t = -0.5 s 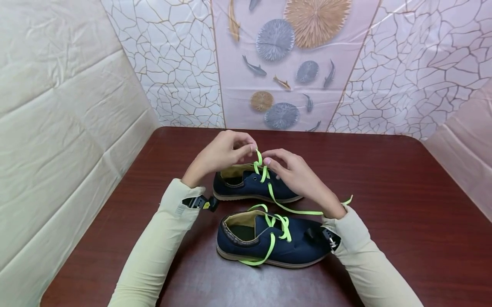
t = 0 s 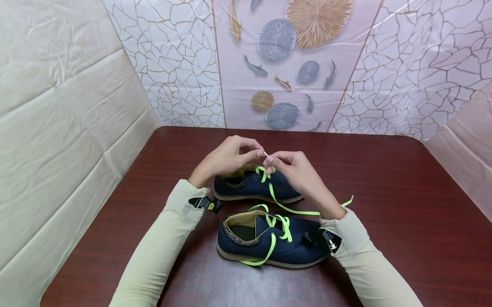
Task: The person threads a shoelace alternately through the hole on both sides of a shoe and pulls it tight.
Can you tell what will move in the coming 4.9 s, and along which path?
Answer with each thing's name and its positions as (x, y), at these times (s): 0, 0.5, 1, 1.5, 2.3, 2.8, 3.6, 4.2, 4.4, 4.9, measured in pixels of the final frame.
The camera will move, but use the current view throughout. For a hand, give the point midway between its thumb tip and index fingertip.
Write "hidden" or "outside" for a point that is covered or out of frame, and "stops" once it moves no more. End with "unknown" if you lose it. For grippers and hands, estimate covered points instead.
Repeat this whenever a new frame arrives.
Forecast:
neon green shoelace: (265, 176) (269, 178) (278, 192) (277, 192) (280, 199) (280, 200) (275, 189) (272, 184) stops
left hand: (266, 156) (260, 169) (262, 171) (261, 171) (261, 172) (260, 177) (252, 163) (244, 147) (242, 143) (239, 138)
right hand: (270, 161) (271, 160) (269, 175) (267, 180) (267, 180) (265, 181) (270, 177) (272, 172) (274, 168) (280, 179)

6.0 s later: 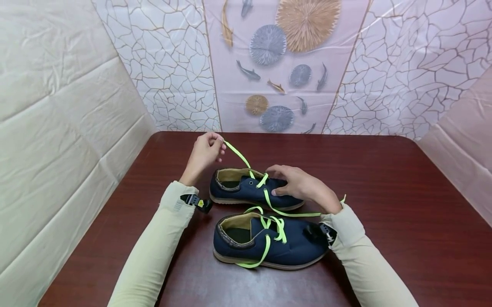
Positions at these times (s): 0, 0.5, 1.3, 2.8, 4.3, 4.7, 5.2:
left hand: (229, 141) (244, 156) (255, 170) (255, 166) (242, 154) (250, 157) (257, 162)
right hand: (274, 181) (272, 177) (266, 176) (272, 170) (275, 181) (283, 190) (274, 203)

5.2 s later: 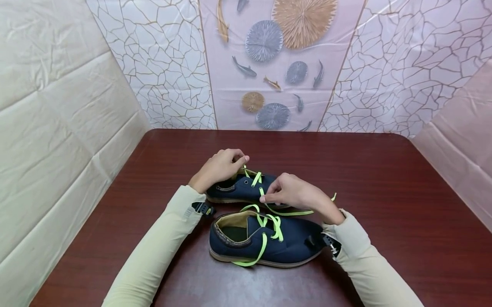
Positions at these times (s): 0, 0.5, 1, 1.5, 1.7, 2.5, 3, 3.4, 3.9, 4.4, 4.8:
neon green shoelace: (258, 181) (257, 181) (270, 184) (261, 177) (262, 173) (261, 177) (256, 172) (259, 175) stops
left hand: (253, 160) (252, 153) (271, 180) (267, 169) (266, 168) (268, 159) (256, 148) (247, 148) (259, 151) (260, 150) (263, 149)
right hand: (270, 201) (269, 203) (276, 182) (282, 171) (281, 167) (267, 171) (265, 184) (271, 167) (278, 163) (274, 158) (263, 162)

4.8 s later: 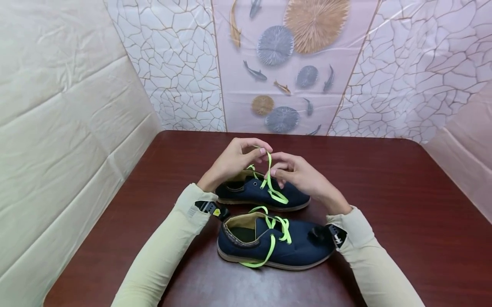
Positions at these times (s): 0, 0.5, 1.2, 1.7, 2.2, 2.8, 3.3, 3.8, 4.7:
left hand: (273, 152) (276, 161) (273, 162) (272, 161) (273, 161) (271, 161) (267, 164) (261, 175) (261, 174)
right hand: (273, 165) (278, 156) (277, 166) (272, 169) (272, 168) (270, 165) (271, 165) (274, 168) (269, 168)

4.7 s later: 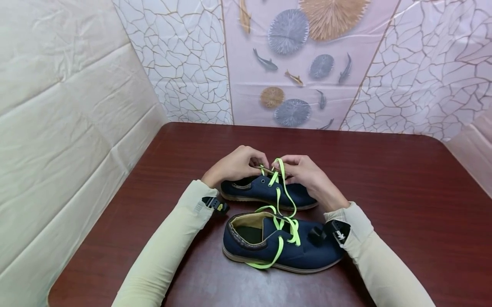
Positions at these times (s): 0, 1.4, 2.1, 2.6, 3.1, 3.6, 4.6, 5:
left hand: (270, 172) (270, 172) (274, 175) (271, 173) (275, 174) (275, 175) (275, 162) (274, 155)

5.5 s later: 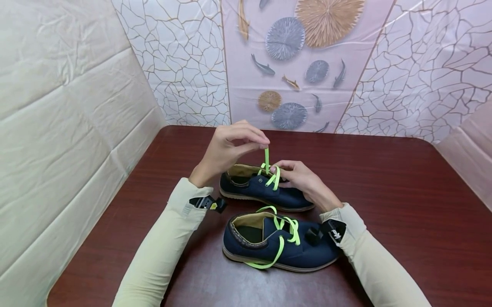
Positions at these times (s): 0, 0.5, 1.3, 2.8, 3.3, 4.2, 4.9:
left hand: (270, 147) (268, 142) (271, 140) (272, 138) (276, 170) (273, 174) (266, 186)
right hand: (274, 169) (275, 170) (278, 166) (270, 158) (281, 143) (276, 168) (270, 173)

